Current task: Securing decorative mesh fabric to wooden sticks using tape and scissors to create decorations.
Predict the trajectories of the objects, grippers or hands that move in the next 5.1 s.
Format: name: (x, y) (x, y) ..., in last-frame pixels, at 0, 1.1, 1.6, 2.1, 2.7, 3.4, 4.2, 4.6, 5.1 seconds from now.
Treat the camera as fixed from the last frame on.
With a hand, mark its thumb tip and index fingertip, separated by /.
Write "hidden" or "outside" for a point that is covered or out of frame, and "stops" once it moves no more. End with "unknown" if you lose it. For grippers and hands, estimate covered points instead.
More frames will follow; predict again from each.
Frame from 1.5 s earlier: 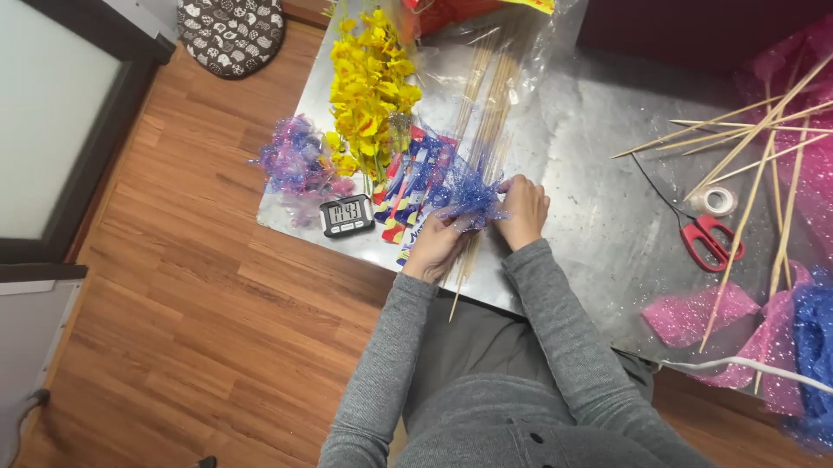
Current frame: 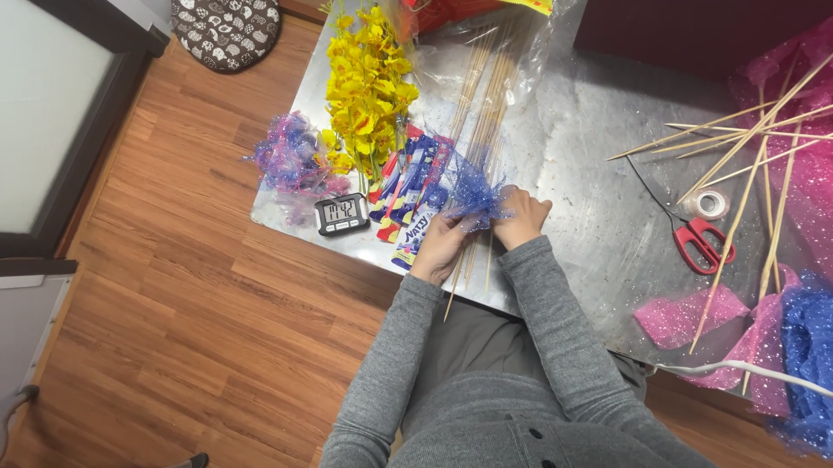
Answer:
blue glitter mesh piece: (475, 192) (578, 218) (605, 236) (601, 230) (599, 226) (604, 232) (619, 240) (626, 253) (635, 265)
wooden stick: hidden (580, 324) (631, 308) (637, 291) (623, 296) (629, 294) (590, 352) (584, 359) (584, 363)
left hand: (484, 212)/(485, 198) (587, 258)/(596, 245) (615, 277)/(622, 266) (602, 274)/(611, 258) (595, 275)/(607, 255) (598, 287)/(604, 272) (616, 282)/(628, 279) (617, 308)/(629, 305) (612, 312)/(626, 311)
right hand: (498, 209)/(500, 207) (581, 266)/(582, 243) (657, 261)/(659, 256) (633, 293)/(641, 288) (619, 301)/(625, 296) (629, 299)/(633, 296) (634, 277)/(644, 275) (641, 296)/(650, 258) (631, 296)/(629, 278)

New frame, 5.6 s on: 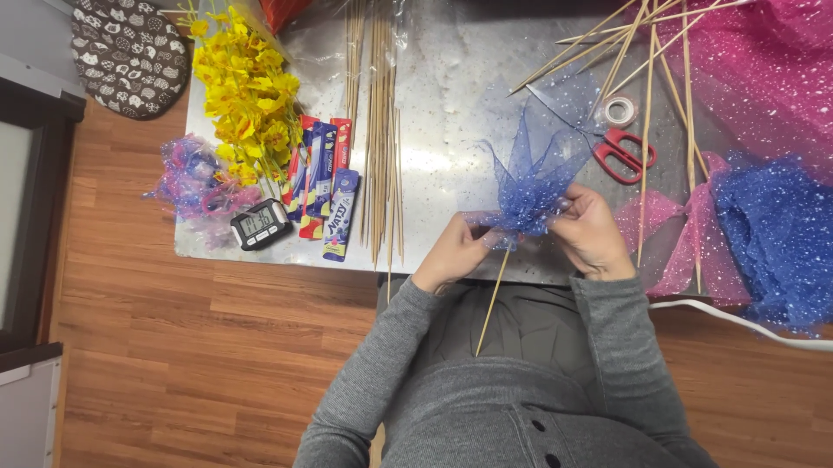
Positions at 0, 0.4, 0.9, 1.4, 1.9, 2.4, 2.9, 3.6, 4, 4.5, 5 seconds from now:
blue glitter mesh piece: (531, 182) (526, 180) (523, 178) (518, 173) (522, 178) (515, 165) (520, 171) (540, 180) (544, 181) (548, 183) (553, 188)
left hand: (512, 231)/(523, 219) (509, 221)/(522, 207) (501, 221)/(516, 213) (494, 222)/(510, 214) (507, 222)/(518, 220) (497, 217)/(501, 228) (510, 213)/(518, 227) (512, 222)/(521, 230) (525, 222)/(524, 239) (527, 228)/(531, 243) (531, 229)/(540, 235)
right hand: (536, 226)/(541, 191) (531, 221)/(541, 189) (520, 221)/(530, 193) (524, 234)/(537, 218) (540, 217)/(546, 203) (511, 221)/(509, 215) (525, 208)/(543, 196) (606, 146)/(574, 122) (544, 213)/(519, 207) (532, 219)/(525, 205) (534, 219)/(526, 200)

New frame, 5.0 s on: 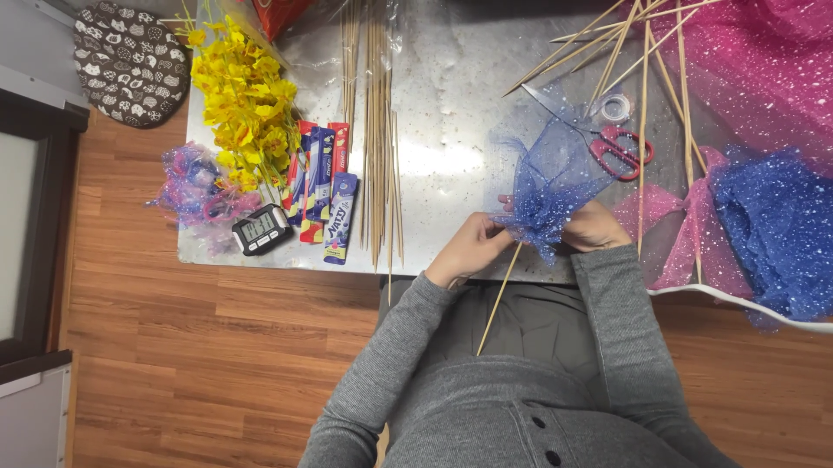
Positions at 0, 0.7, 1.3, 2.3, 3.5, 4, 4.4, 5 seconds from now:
blue glitter mesh piece: (549, 185) (539, 180) (536, 180) (530, 169) stops
left hand: (528, 226)/(537, 231) (507, 230)/(515, 211) (507, 224)/(519, 211) (504, 223)/(515, 220) (515, 216)/(524, 220) (511, 218)/(516, 225) stops
right hand: (531, 215)/(523, 197) (529, 221)/(522, 192) (524, 224)/(516, 202) (537, 229)/(542, 217) (529, 214)/(531, 210) (530, 229)/(534, 223) (523, 230)/(520, 222) (523, 233)/(526, 224)

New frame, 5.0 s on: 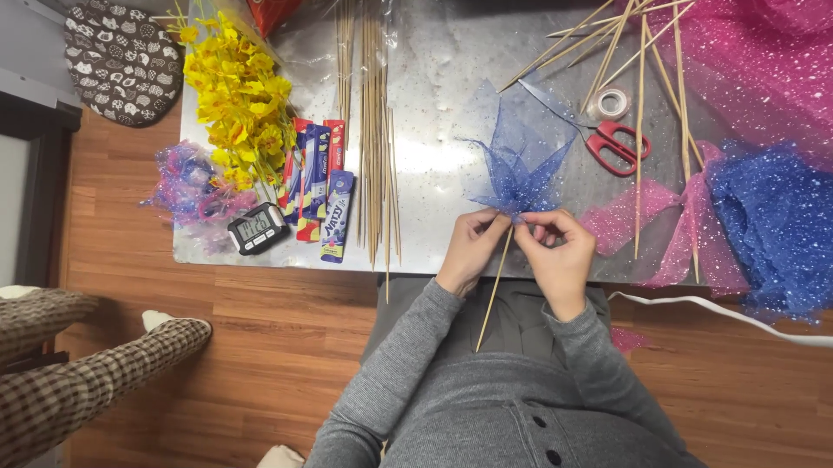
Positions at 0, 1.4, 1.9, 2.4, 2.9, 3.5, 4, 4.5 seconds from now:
blue glitter mesh piece: (523, 162) (525, 168) (524, 169) (531, 165) (519, 147) (494, 92) (465, 91) (494, 101)
wooden stick: (498, 277) (496, 277) (493, 277) (497, 275) (506, 262) (502, 237) (494, 255) (490, 270)
roll of clear tape: (612, 103) (612, 103) (612, 103) (612, 103) (563, 145) (516, 186) (493, 200) (499, 219)
left hand: (510, 214)/(516, 223) (511, 215)/(515, 225) (503, 215)/(508, 223) (512, 213)/(513, 225) (519, 196)/(520, 207) (493, 157)/(499, 167) (475, 168)/(476, 176) (490, 185)/(488, 188)
right hand: (519, 228)/(523, 220) (531, 223)/(542, 219) (529, 238)/(538, 227) (560, 192)/(565, 177) (552, 193)/(554, 166) (502, 209)/(522, 166) (495, 224)/(513, 196) (516, 216)/(523, 210)

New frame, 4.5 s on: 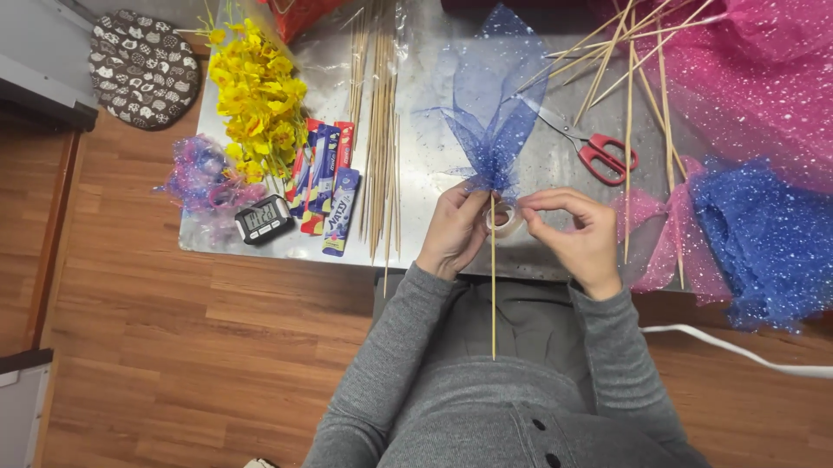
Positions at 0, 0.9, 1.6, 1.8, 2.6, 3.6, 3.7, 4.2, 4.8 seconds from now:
blue glitter mesh piece: (495, 114) (491, 114) (511, 122) (516, 125) (510, 124) (480, 116) (490, 124) (464, 122) (480, 121)
roll of clear tape: (501, 217) (505, 221) (505, 234) (506, 236) (512, 230) (535, 209) (526, 215) (504, 213) (496, 216)
left hand: (492, 189)/(491, 191) (491, 190)/(494, 192) (503, 199)/(504, 197) (506, 201)/(505, 202) (502, 199)/(508, 201) (485, 202)/(488, 200) (496, 203)/(499, 200) (482, 187)/(489, 192) (494, 191)/(495, 188)
right hand: (517, 212)/(523, 206) (510, 233)/(517, 199) (525, 216)/(522, 213) (523, 216)/(518, 213) (521, 248)/(519, 215) (546, 198)/(549, 179) (531, 204)/(534, 191) (516, 208)/(517, 207) (513, 217)/(522, 209)

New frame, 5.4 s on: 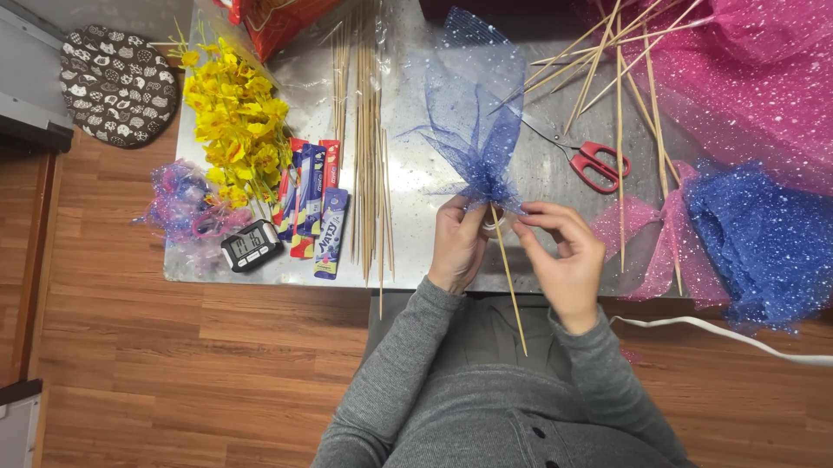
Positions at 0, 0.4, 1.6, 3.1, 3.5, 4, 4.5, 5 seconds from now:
blue glitter mesh piece: (476, 127) (485, 126) (480, 124) (489, 161) (454, 163) (381, 111) (424, 93) (424, 75)
wooden stick: (508, 273) (507, 270) (502, 269) (451, 282) (420, 297) (408, 279) (417, 272) (419, 263)
roll of clear tape: (492, 220) (498, 219) (494, 215) hidden (466, 250) (435, 226) (447, 214) (448, 189)
left hand: (488, 199)/(490, 195) (491, 200)/(495, 197) (489, 191)/(495, 189) (473, 221)/(485, 217) (432, 229)/(441, 224) (414, 197)/(423, 190) (417, 190)/(430, 198) (428, 172)/(430, 165)
right hand: (514, 225)/(523, 219) (527, 217)/(532, 215) (515, 222)/(529, 203) (560, 135)/(572, 134) (557, 142)/(563, 143) (550, 196)/(552, 179) (592, 181)/(602, 170) (597, 182)/(596, 163)

